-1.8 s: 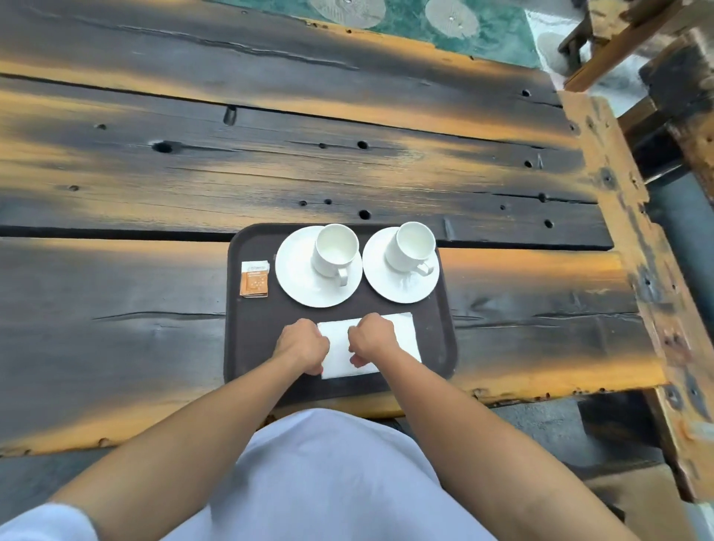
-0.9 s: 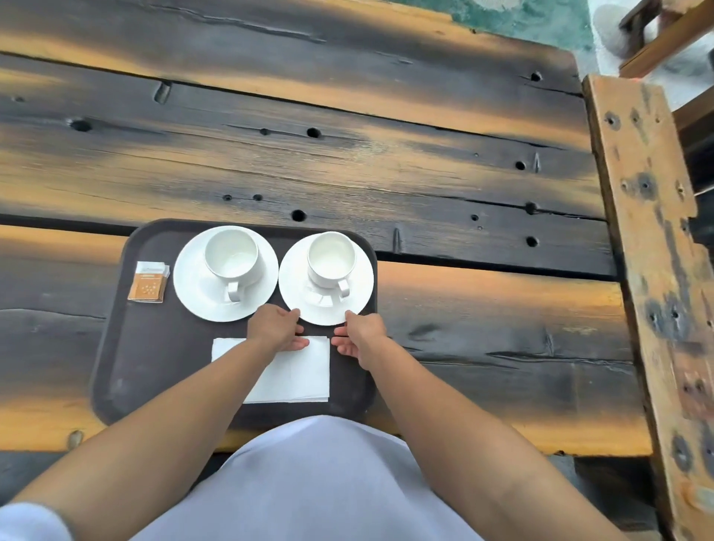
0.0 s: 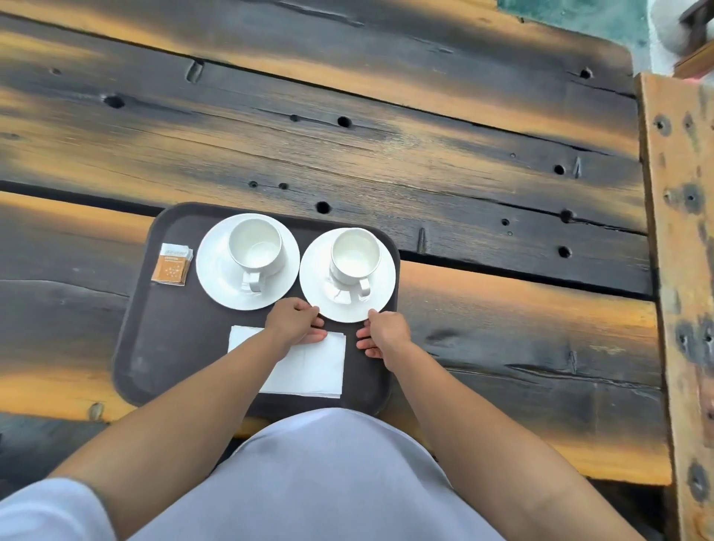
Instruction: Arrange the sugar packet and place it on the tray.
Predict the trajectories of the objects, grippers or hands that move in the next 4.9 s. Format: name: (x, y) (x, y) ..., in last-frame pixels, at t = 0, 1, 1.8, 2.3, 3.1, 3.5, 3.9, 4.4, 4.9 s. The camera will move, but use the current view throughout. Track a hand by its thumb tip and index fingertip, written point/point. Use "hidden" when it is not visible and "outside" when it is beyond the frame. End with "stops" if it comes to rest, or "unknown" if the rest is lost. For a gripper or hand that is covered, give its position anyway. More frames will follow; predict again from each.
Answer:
white cup: (257, 249) (257, 249) (257, 249) (257, 249) (257, 249) (257, 249) (257, 249) (257, 249) (240, 250)
left hand: (316, 308)/(313, 315) (219, 294)/(221, 302) (301, 307)/(309, 327) (318, 311)/(321, 319) (320, 313)/(323, 317) (313, 313)/(314, 318) (258, 318)/(261, 325) (250, 278)/(238, 231) (232, 276)/(222, 232)
right hand: (374, 311)/(364, 326) (282, 294)/(274, 304) (365, 313)/(365, 317) (352, 294)/(359, 297) (344, 298)/(354, 309) (343, 311)/(357, 309) (291, 309)/(297, 319) (263, 271)/(276, 231) (243, 275)/(261, 238)

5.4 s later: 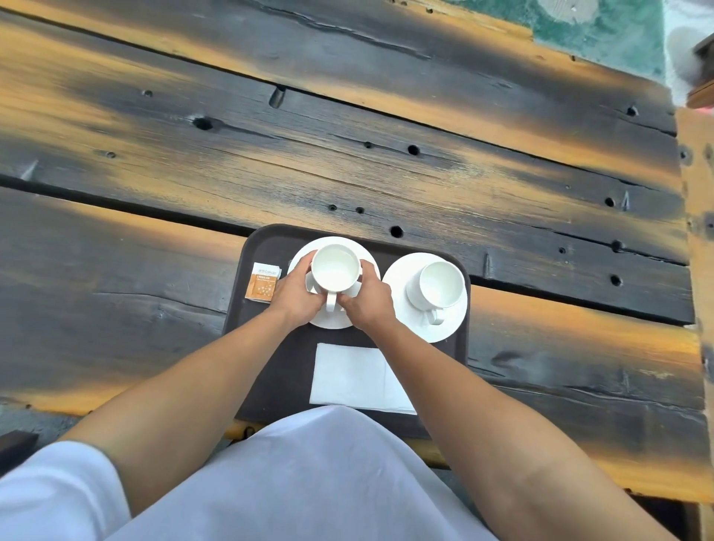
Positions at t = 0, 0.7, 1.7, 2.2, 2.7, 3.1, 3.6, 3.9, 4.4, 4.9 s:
left hand: (326, 294)/(318, 252) (305, 336)/(303, 333) (316, 399)/(309, 383) (309, 395)/(307, 382) (325, 389)/(324, 388) (317, 392)/(316, 394) (330, 387)/(324, 394) (348, 381)/(312, 378) (331, 374)/(321, 376) (305, 370)/(300, 361)
right hand: (340, 296)/(355, 264) (394, 356)/(393, 361) (410, 411)/(411, 403) (426, 412)/(422, 405) (412, 397)/(420, 390) (424, 406)/(423, 398) (423, 396)/(426, 388) (422, 397)/(427, 386) (418, 393)/(422, 381) (420, 391)/(420, 384)

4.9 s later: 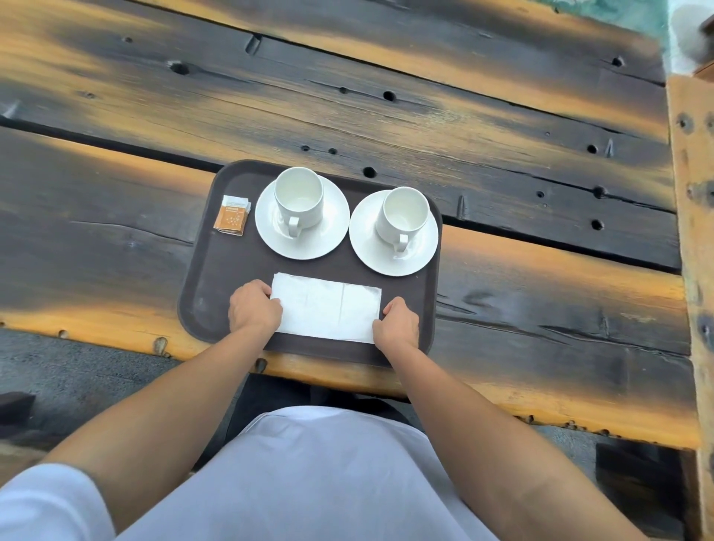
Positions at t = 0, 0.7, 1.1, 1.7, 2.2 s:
left hand: (270, 298)/(268, 291) (229, 266)/(232, 268) (207, 226)/(211, 228) (220, 212)/(217, 209) (223, 216)/(221, 214)
right hand: (388, 322)/(387, 316) (317, 295)/(315, 297) (265, 269)/(261, 275) (239, 218)/(244, 222) (250, 217)/(248, 219)

